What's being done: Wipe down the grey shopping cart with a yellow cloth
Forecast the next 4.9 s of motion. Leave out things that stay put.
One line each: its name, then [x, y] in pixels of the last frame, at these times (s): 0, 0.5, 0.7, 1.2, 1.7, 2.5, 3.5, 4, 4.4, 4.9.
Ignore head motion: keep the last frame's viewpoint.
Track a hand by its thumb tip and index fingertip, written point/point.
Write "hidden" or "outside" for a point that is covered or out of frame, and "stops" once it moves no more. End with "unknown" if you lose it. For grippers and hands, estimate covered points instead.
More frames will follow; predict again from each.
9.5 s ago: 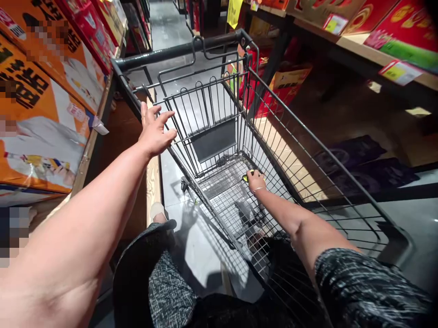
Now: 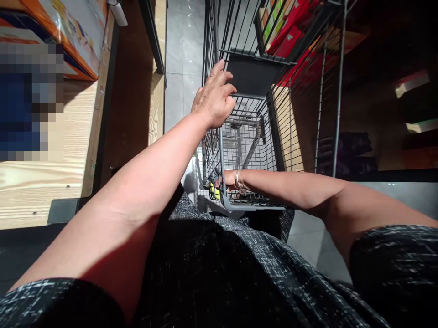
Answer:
grey shopping cart: [253, 114] [257, 111] [257, 111] [264, 110] [271, 115] [286, 115] [311, 118] [343, 123] [334, 123] [315, 119]
yellow and grey cloth: [216, 188] [231, 192] [234, 192] [245, 189] [284, 191] [299, 107] [149, 169] [134, 151] [210, 148] [195, 136]
left hand: [229, 102]/[238, 99] [226, 102]/[235, 95] [228, 103]/[236, 97] [235, 99]/[233, 107] [248, 111]/[239, 123] [160, 80]/[143, 28] unknown
right hand: [213, 189]/[214, 180] [243, 200]/[231, 194] unknown

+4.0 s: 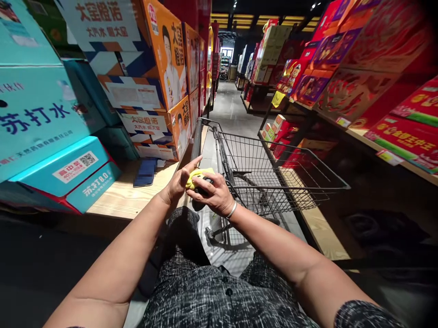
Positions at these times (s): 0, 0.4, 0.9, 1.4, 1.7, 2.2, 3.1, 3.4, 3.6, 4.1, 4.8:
grey shopping cart: [260, 173] [264, 175] [268, 177] [262, 172] [262, 169] [259, 169] [252, 166] [253, 167] [253, 166] stops
yellow and grey cloth: [198, 183] [228, 192] [222, 182] [243, 184] [258, 183] [314, 185] [240, 212] [240, 211] [246, 188] [250, 189] [255, 190]
left hand: [183, 169]/[203, 158] [189, 170]/[205, 165] [212, 177]/[220, 167] [229, 181]/[226, 178] [231, 177]/[222, 181] [227, 173]/[219, 179] [228, 173]/[217, 172] [223, 170]/[216, 172] [222, 171]/[223, 171] [235, 185]/[234, 177] [231, 183]/[232, 177]
right hand: [197, 193]/[186, 194] [227, 204]/[222, 205] [216, 196]/[207, 195] [238, 193]/[232, 186] [260, 188]/[255, 181] [310, 192]/[307, 180] [240, 216]/[235, 215] [242, 212]/[235, 210] [245, 195]/[237, 190] unknown

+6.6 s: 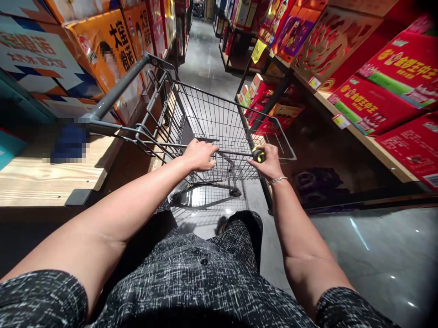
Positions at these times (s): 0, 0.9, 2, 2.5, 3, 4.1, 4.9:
grey shopping cart: [205, 134] [211, 134] [212, 131] [211, 131] [210, 130] [211, 132] [215, 137]
yellow and grey cloth: [259, 155] [225, 176] [238, 176] [269, 155] [263, 160] [283, 152] [284, 169]
left hand: [215, 159]/[216, 150] [212, 156]/[215, 150] [216, 152]/[216, 147] [216, 152]/[216, 147] [216, 152]/[216, 148] [224, 150]/[220, 147] [218, 150]/[217, 149]
right hand: [252, 159]/[256, 150] [222, 182]/[217, 177] [235, 181]/[237, 174] [262, 161]/[268, 155] [257, 164]/[265, 157] [281, 160]/[283, 151] [278, 175]/[283, 166]

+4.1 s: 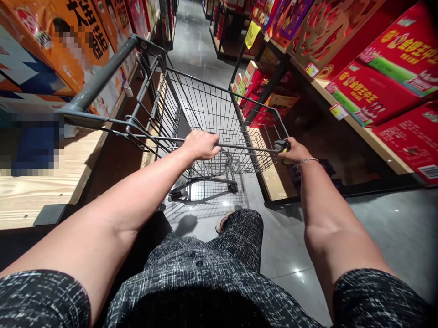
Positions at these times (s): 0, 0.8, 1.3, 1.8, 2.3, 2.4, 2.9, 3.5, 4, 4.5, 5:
grey shopping cart: [204, 129] [208, 134] [218, 136] [229, 129] [232, 125] [231, 125] [230, 124] [227, 123] [224, 125] stops
yellow and grey cloth: [281, 147] [282, 165] [287, 171] [257, 173] [246, 179] [267, 174] [247, 191] [276, 176] [245, 164] [259, 178] [220, 185]
left hand: [219, 148]/[215, 145] [212, 148]/[212, 147] [218, 145]/[220, 145] [241, 153]/[246, 148] [238, 149]/[243, 146] [240, 148]/[242, 146] [234, 143]/[234, 143] [239, 153]/[245, 149] [230, 150]/[239, 137] [235, 165]/[238, 163] [223, 164]/[228, 162]
right hand: [279, 155]/[281, 146] [276, 172]/[281, 162] [280, 177]/[287, 167] [252, 178]/[247, 172] [247, 185]/[240, 181] [261, 180]/[254, 173] [242, 194]/[237, 194] [267, 184]/[265, 169] [248, 174]/[239, 162] [256, 185]/[255, 172] [215, 192]/[208, 188]

